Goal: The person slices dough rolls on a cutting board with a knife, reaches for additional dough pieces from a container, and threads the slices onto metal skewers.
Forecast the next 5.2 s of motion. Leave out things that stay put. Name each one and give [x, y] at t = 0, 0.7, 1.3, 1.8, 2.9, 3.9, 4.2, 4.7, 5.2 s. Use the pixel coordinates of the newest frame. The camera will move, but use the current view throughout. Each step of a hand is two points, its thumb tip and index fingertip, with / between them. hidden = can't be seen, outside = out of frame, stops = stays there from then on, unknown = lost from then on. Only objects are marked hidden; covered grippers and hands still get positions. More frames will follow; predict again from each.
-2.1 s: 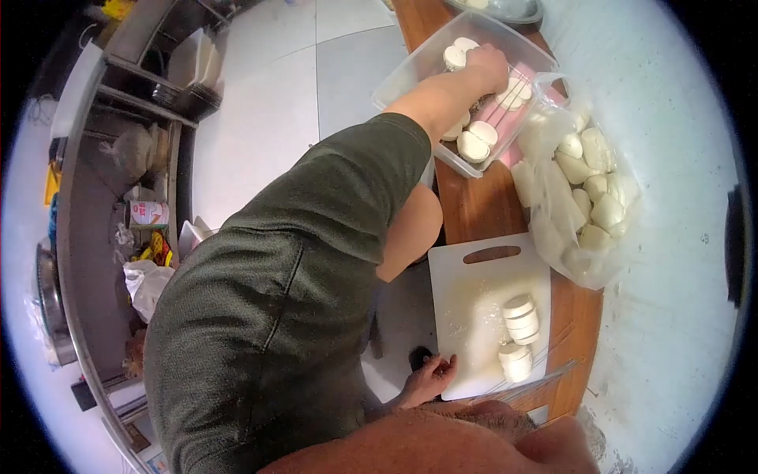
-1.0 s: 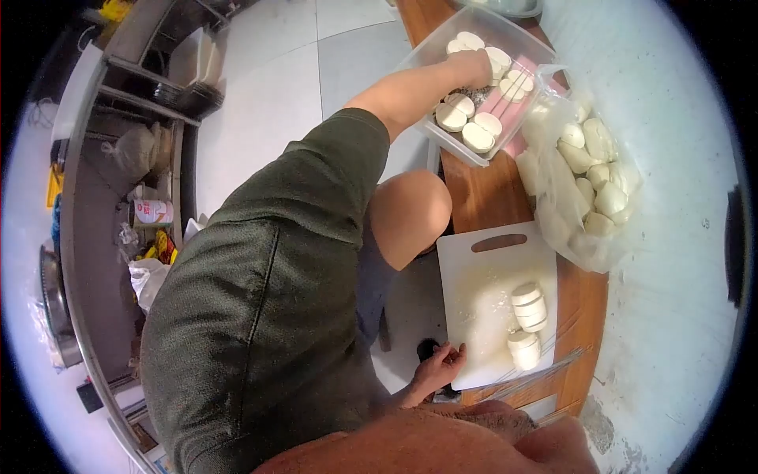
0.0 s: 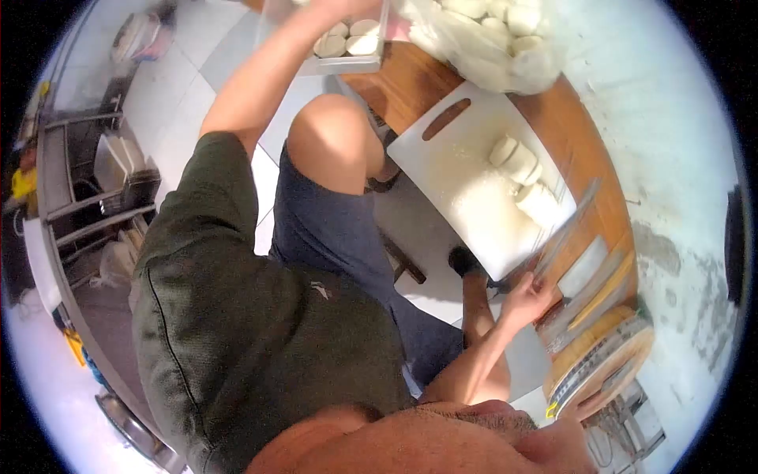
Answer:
bunch of thin metal skewers: [561, 239] [571, 226] [572, 221] [565, 242] [523, 276] [490, 257] [490, 256] [487, 258] [485, 260]
round white dough slice: [548, 217] hidden hidden hidden [528, 206] [518, 179] stops
left hand: outside [546, 230]/[556, 193] [550, 234]/[554, 200] [551, 224]/[554, 202] [530, 214]/[530, 198] [515, 174]/[523, 166] [510, 166]/[520, 165] [514, 170]/[518, 164] [516, 176]/[522, 172]
right hand: [529, 275]/[546, 276] [550, 248]/[565, 255] [557, 249]/[557, 251] [556, 278]/[555, 276] [485, 299]/[484, 302] [461, 289]/[462, 287] [459, 287]/[460, 288] [457, 286]/[458, 289] [456, 286]/[454, 289]

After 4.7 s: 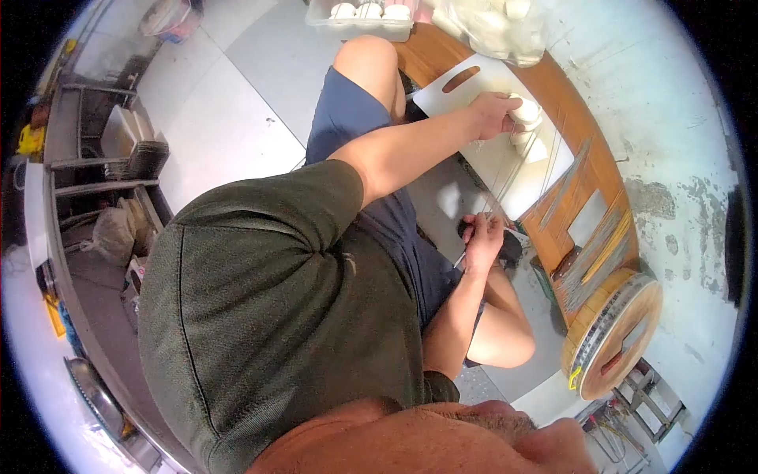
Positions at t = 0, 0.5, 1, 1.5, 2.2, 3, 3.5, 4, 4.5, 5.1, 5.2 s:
bunch of thin metal skewers: [506, 184] [504, 186] [505, 186] [508, 187] [540, 210] [528, 197] [509, 187] stops
round white dough slice: [526, 113] [527, 113] [529, 116] [533, 133] [565, 190] [543, 172] [518, 156] stops
round white dough slice: hidden hidden hidden hidden hidden [535, 130] [534, 114] stops
left hand: [520, 101]/[522, 102] [522, 105]/[526, 107] [524, 108]/[526, 110] [529, 126]/[529, 126] [528, 169]/[541, 149] [530, 124]/[531, 121] [529, 103]/[535, 108] [534, 104]/[538, 112] stops
right hand: [481, 212]/[482, 216] [480, 213]/[478, 217] [482, 214]/[479, 216] [487, 210]/[482, 214] [525, 227]/[520, 229] [510, 221]/[505, 223] [494, 215]/[489, 217] stops

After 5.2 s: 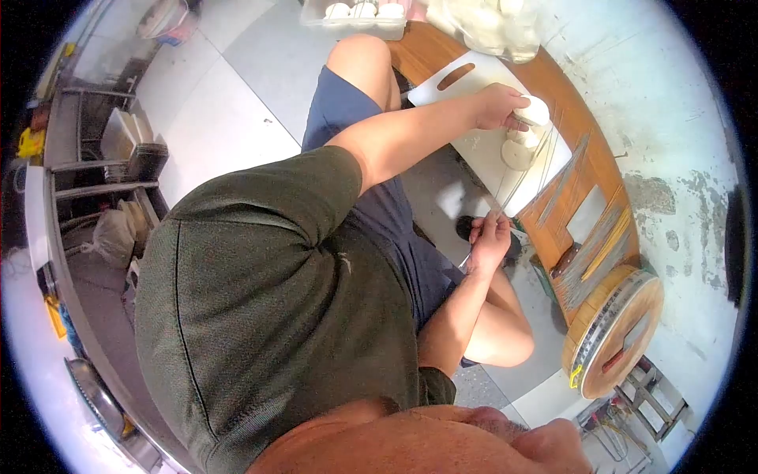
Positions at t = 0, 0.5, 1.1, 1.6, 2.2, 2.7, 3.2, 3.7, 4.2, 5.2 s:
round white dough slice: [516, 153] [517, 153] [524, 153] [527, 154] [525, 163] [526, 164] [527, 165] [523, 149] [519, 106] [524, 104]
round white dough slice: [532, 111] [532, 112] [536, 128] [537, 134] [534, 143] [535, 144] [536, 143] [530, 128] [524, 84] [529, 84]
left hand: [530, 102]/[534, 108] [531, 102]/[535, 109] [533, 120]/[533, 127] [536, 122]/[537, 124] [530, 120]/[534, 132] [526, 117]/[534, 135] [535, 146]/[538, 144] [531, 136]/[534, 133] [527, 92]/[529, 88] [534, 93]/[538, 88]
right hand: [492, 212]/[487, 216] [493, 212]/[487, 215] [496, 208]/[489, 214] [499, 206]/[493, 211] [499, 205]/[495, 210] [500, 207]/[496, 209] [500, 205]/[494, 209] [504, 208]/[495, 210] [494, 208]/[494, 202] [491, 207]/[486, 206]

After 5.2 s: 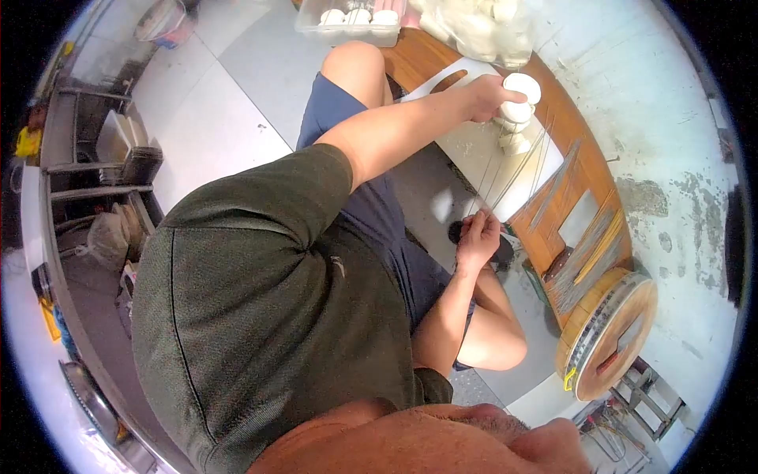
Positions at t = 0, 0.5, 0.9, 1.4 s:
round white dough slice: [515, 110] [518, 136] stops
round white dough slice: [521, 90] [525, 119] [528, 117] [527, 113]
left hand: [525, 99]/[529, 94] [527, 127]/[529, 120] [530, 125]/[536, 115] [529, 124]/[533, 114]

